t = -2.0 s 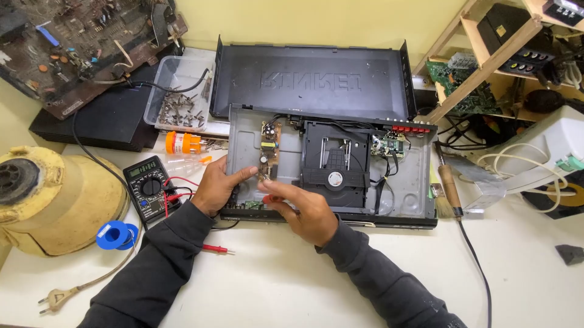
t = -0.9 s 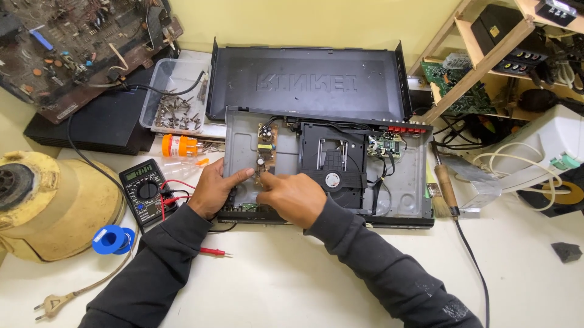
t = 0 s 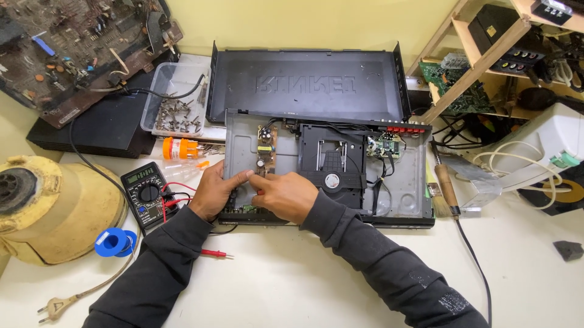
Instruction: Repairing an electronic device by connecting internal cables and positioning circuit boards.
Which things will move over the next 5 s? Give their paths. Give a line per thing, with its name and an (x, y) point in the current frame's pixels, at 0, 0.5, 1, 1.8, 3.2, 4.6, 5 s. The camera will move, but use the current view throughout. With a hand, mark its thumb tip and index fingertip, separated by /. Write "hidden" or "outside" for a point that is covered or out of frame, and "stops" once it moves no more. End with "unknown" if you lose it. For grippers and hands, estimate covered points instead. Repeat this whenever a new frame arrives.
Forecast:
left hand: (258, 171)/(249, 169) (258, 171)/(249, 169) (259, 171)/(250, 169) (259, 173)/(251, 170) (250, 173)/(249, 165) (244, 163)/(247, 172) (244, 163)/(247, 172)
right hand: (260, 196)/(258, 202) (266, 198)/(260, 200) (263, 199)/(257, 202) (268, 194)/(262, 195) (271, 230)/(280, 209) (449, 182)/(447, 164) (435, 193)/(430, 185)

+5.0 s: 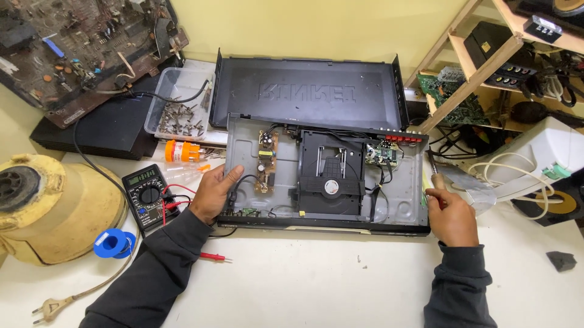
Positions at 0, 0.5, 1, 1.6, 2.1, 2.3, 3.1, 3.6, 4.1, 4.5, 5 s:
left hand: (247, 167)/(249, 175) (245, 168)/(247, 175) (229, 156)/(239, 165) (220, 161)/(233, 152) (222, 162)/(230, 147) (223, 163)/(231, 146) (222, 164)/(228, 147) (222, 167)/(228, 147) (224, 168)/(229, 149) (227, 169)/(229, 150) (231, 170)/(213, 140)
right hand: (432, 201)/(427, 193) (416, 179)/(422, 177) (421, 184)/(425, 176) (420, 186)/(426, 177) (421, 186)/(427, 178) (421, 187)/(427, 178) (421, 186)/(426, 177) (422, 185)/(426, 178) (421, 186)/(425, 180) (421, 184)/(421, 182) (422, 183)/(421, 183)

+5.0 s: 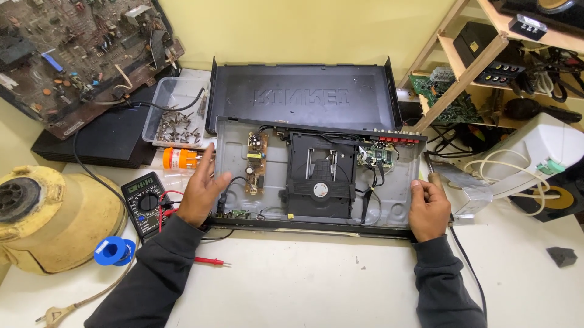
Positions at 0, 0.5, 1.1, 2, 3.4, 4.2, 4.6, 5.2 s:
left hand: (226, 174)/(209, 145) (231, 250)/(240, 178) (230, 232)/(236, 173) (230, 226)/(236, 173) (229, 224)/(237, 189) (230, 225)/(232, 196) (229, 224)/(235, 192) (227, 222)/(234, 193)
right hand: (416, 182)/(415, 181) (414, 182)/(414, 181) (403, 185)/(414, 183) (407, 181)/(424, 181) (408, 181)/(424, 181) (408, 181)/(424, 182) (411, 181)/(425, 182) (419, 183)/(429, 183)

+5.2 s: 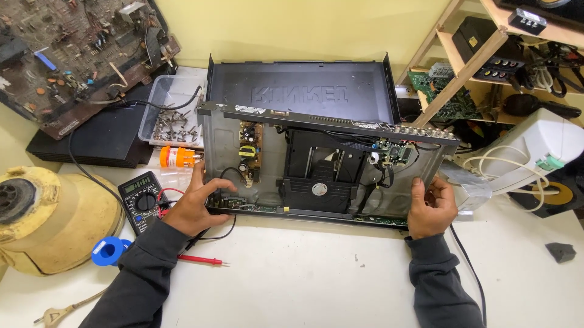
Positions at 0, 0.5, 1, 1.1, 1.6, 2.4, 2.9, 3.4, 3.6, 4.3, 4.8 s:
left hand: (225, 219)/(232, 190) (225, 216)/(231, 191) (226, 216)/(231, 192) (226, 215)/(231, 193) (225, 214)/(228, 202) stops
right hand: (418, 179)/(428, 179) (420, 179)/(428, 181) (416, 178)/(427, 177) (407, 179)/(424, 177) (381, 187)/(443, 161) (364, 182)/(371, 178) (362, 179)/(363, 179) (381, 181)/(386, 168) (384, 180)/(387, 173) (390, 181)/(407, 166) (396, 172)/(437, 156)

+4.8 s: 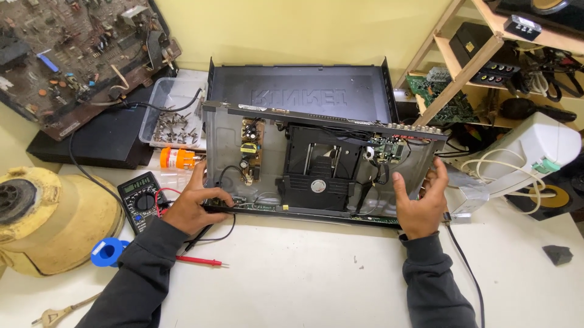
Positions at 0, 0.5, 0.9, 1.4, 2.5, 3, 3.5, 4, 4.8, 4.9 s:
open DVD player chassis: (318, 166) (318, 167) (318, 180) (315, 192) (311, 206) stops
left hand: (224, 215)/(228, 204) (225, 216)/(228, 202) (227, 230)/(228, 202) (225, 240)/(226, 205) (222, 263)/(219, 218) (225, 262)/(219, 212) (252, 274)/(270, 209) (261, 269)/(284, 222) (261, 276)/(284, 223) (266, 279)/(284, 223)
right hand: (395, 175)/(436, 159) (392, 167)/(435, 153) (393, 178)/(434, 163) (388, 186)/(423, 170) (380, 193)/(408, 180) (388, 191)/(411, 179) (375, 229)/(373, 223) (370, 290)/(350, 274) (354, 324)/(359, 275) outside/(358, 275)

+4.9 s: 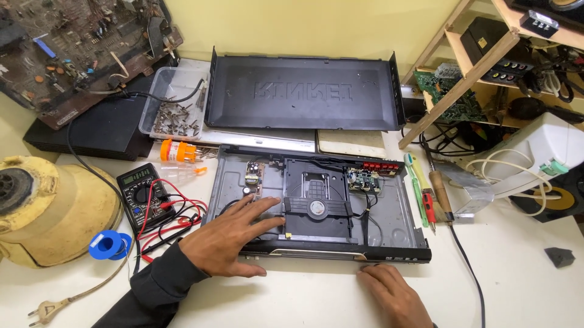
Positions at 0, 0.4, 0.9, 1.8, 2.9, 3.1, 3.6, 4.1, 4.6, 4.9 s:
black cable with white connector: (140, 94) (140, 94) (140, 94) (140, 94) (146, 84) (139, 82) (138, 96) (133, 92) (121, 83) (109, 69)
left hand: (266, 277)/(286, 221) (269, 262)/(281, 214) (163, 155)/(167, 142) (175, 151)/(176, 135) (158, 89)/(163, 75) (143, 86)/(149, 71) (145, 98)/(145, 96) (135, 94)/(135, 92) (129, 89)/(125, 96) (120, 79)/(116, 92)
right hand: outside/(359, 274) (362, 288)/(354, 277) (362, 290)/(350, 278) (367, 290)/(355, 281) (362, 284)/(355, 280) (362, 284)/(355, 280) (361, 287)/(353, 283) stops

